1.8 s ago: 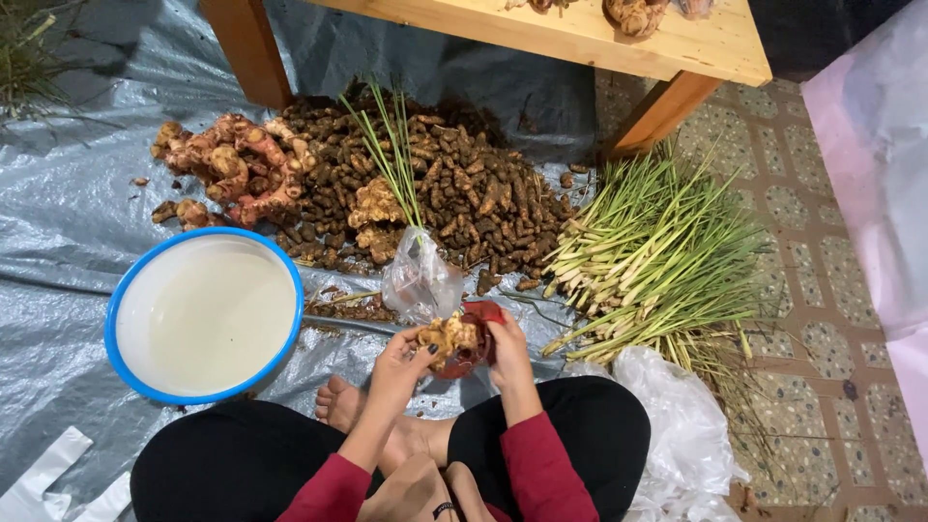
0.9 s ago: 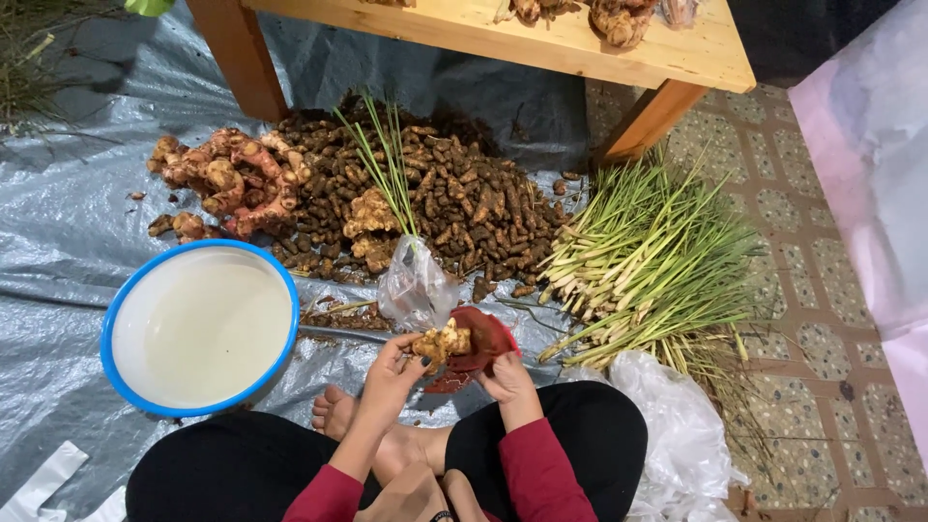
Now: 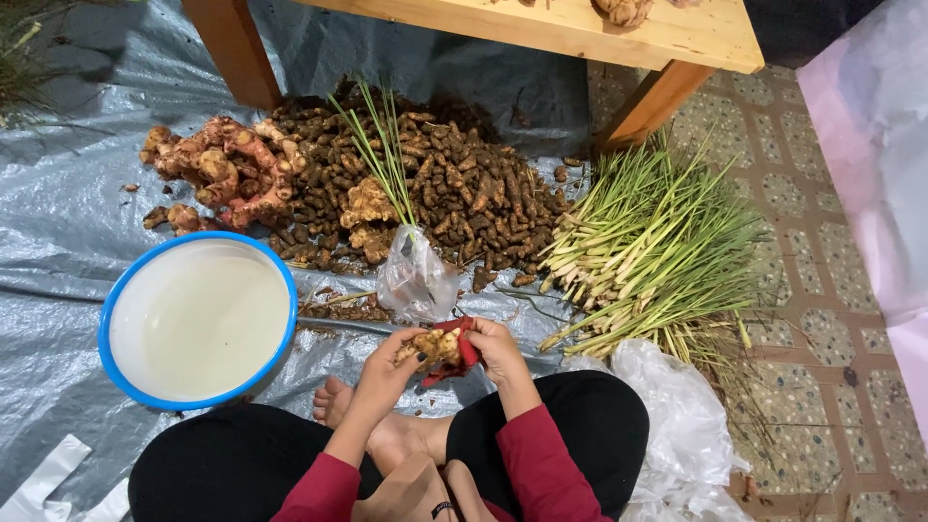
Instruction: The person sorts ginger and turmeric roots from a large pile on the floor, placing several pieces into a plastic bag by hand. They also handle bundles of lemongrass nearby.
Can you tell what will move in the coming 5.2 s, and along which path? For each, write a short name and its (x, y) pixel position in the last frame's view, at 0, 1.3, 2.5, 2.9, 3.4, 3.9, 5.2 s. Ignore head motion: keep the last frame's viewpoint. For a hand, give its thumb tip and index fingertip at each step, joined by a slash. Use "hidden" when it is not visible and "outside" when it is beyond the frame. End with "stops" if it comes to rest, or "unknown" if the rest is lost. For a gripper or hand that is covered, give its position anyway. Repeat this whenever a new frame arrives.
knobby tan ginger root: (435, 347) (423, 336) (437, 323) (435, 314) (420, 325) (430, 318) (424, 326)
dark red cloth: (460, 348) (474, 338) (453, 343) (440, 345) (462, 333) (448, 340) (461, 341)
left hand: (421, 356)/(424, 328) (405, 323)/(430, 340) (427, 355)/(414, 325) (421, 327)/(419, 311) (395, 315)/(414, 334) (428, 326)/(424, 322) (410, 319)/(404, 327)
right hand: (461, 332)/(462, 330) (478, 323)/(472, 315) (450, 348)/(445, 335) (447, 338)/(446, 326) (465, 320)/(463, 334) (441, 333)/(442, 333) (467, 322)/(463, 315)

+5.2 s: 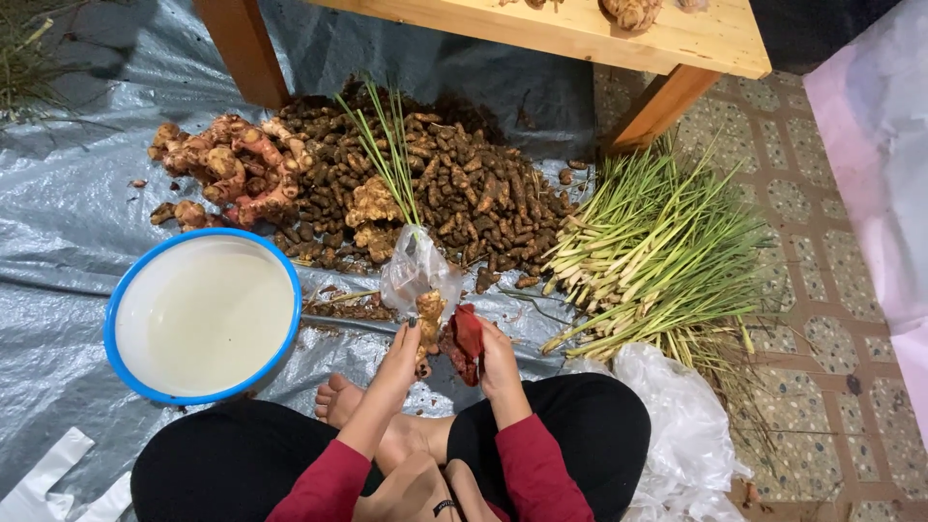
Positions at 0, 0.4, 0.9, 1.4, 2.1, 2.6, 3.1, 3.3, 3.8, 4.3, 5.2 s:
knobby tan ginger root: (428, 326) (438, 315) (433, 313) (424, 331) (429, 343) (428, 349) (424, 360) (431, 348) (419, 335) (433, 317) (418, 303)
dark red cloth: (464, 342) (451, 338) (445, 340) (473, 338) (463, 329) (460, 326) (446, 336) (473, 328) (483, 323) (446, 333) (441, 339)
left hand: (414, 320)/(407, 328) (428, 324)/(424, 323) (426, 322)/(424, 318) (403, 325)/(430, 344) (415, 336)/(421, 365) (406, 340)/(407, 365) (415, 340)/(411, 346) (414, 338)/(410, 342) (406, 327)/(404, 330) (417, 327)/(432, 342) (415, 319)/(411, 303)
right hand: (471, 323)/(466, 316) (442, 333)/(445, 330) (443, 333)/(441, 327) (478, 324)/(476, 316) (458, 329)/(464, 308) (461, 335)/(455, 336) (454, 323)/(444, 329) (474, 316)/(468, 315) (494, 303)/(466, 314) (446, 332)/(453, 309) (442, 322)/(437, 324)

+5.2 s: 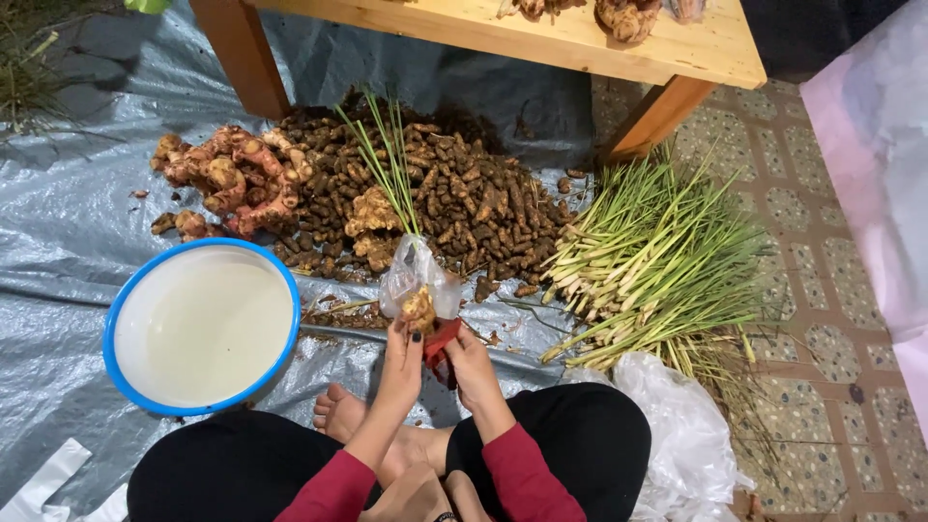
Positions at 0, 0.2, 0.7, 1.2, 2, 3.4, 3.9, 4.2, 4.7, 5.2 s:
knobby tan ginger root: (418, 310) (422, 310) (411, 322) (406, 322) (408, 325) (416, 332) (418, 329) (412, 326) (420, 329) (419, 332)
dark red cloth: (441, 347) (443, 348) (440, 345) (440, 338) (441, 352) (449, 345) (451, 342) (462, 341) (452, 349) (450, 355)
left hand: (415, 326)/(411, 310) (419, 340)/(422, 322) (422, 333)/(404, 328) (414, 325)/(398, 317) (417, 330)/(402, 326) (422, 337)/(409, 317) (422, 332)/(407, 311) (424, 319)/(385, 309) (426, 330)/(407, 312) (425, 340)/(414, 318)
right hand: (442, 329)/(437, 331) (436, 341)/(439, 336) (449, 340)/(448, 347) (437, 350)/(436, 329) (450, 339)/(443, 337) (451, 347)/(447, 341) (453, 340)/(447, 332) (476, 324)/(465, 326) (450, 330)/(448, 330) (449, 341)/(449, 335)

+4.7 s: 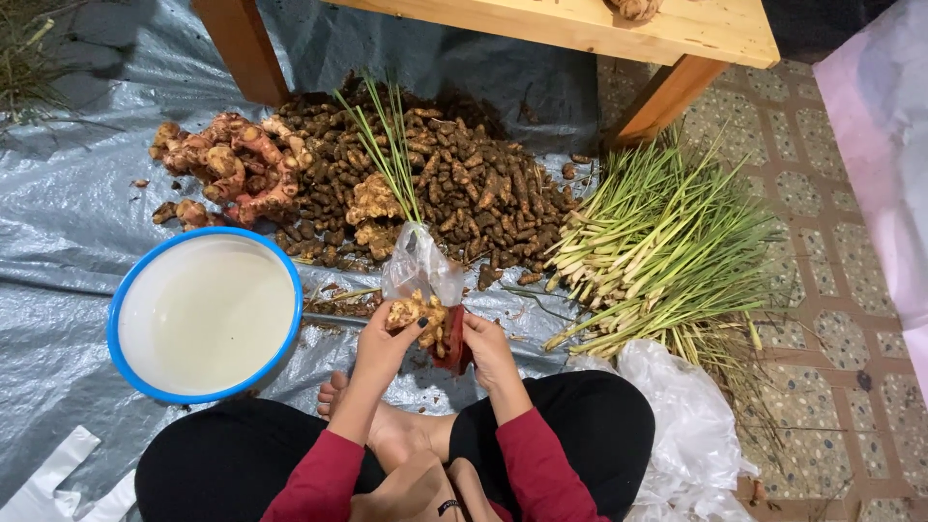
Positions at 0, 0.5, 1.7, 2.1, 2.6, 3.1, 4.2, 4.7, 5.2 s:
knobby tan ginger root: (422, 319) (422, 323) (420, 323) (434, 331) (438, 333) (428, 316) stops
dark red cloth: (455, 339) (453, 345) (461, 332) (464, 342) (470, 315) (448, 324) (466, 345) (456, 338) (454, 346)
left hand: (428, 321)/(410, 302) (427, 330)/(416, 308) (427, 331)/(416, 310) (435, 337)/(423, 317) (412, 312)/(412, 312) (423, 322)/(426, 314) (414, 319)/(413, 306) (418, 321)/(420, 301) (418, 322)/(421, 303)
right hand: (453, 321)/(451, 320) (452, 331)/(452, 325) (451, 326)/(455, 309) (463, 317)/(465, 319) (476, 319)/(462, 313) (441, 332)/(445, 325) (471, 322)/(462, 321) (452, 330)/(453, 324) (456, 334)/(449, 324)

